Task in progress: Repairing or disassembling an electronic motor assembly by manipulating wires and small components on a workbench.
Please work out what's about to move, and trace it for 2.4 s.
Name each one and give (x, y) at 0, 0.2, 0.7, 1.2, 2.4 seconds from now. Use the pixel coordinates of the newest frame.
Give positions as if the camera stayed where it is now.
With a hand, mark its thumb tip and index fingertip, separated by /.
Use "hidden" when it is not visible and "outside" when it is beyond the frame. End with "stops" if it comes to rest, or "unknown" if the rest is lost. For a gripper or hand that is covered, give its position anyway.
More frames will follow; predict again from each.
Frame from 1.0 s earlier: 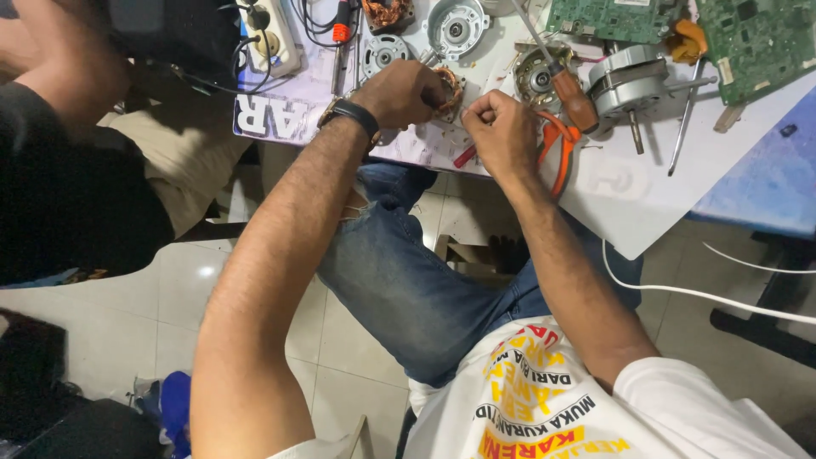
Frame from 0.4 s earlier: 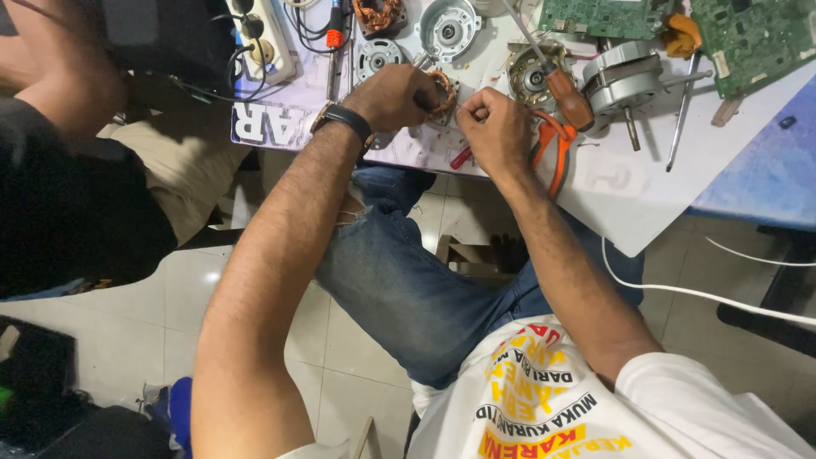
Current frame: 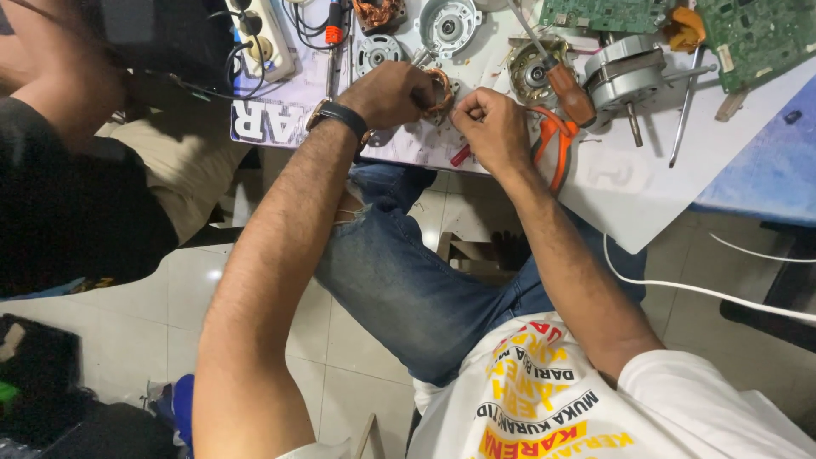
left hand: (413, 113)/(431, 107) (435, 112)/(435, 108) (416, 102)/(427, 90) (419, 97)/(423, 96) (425, 106)/(428, 104)

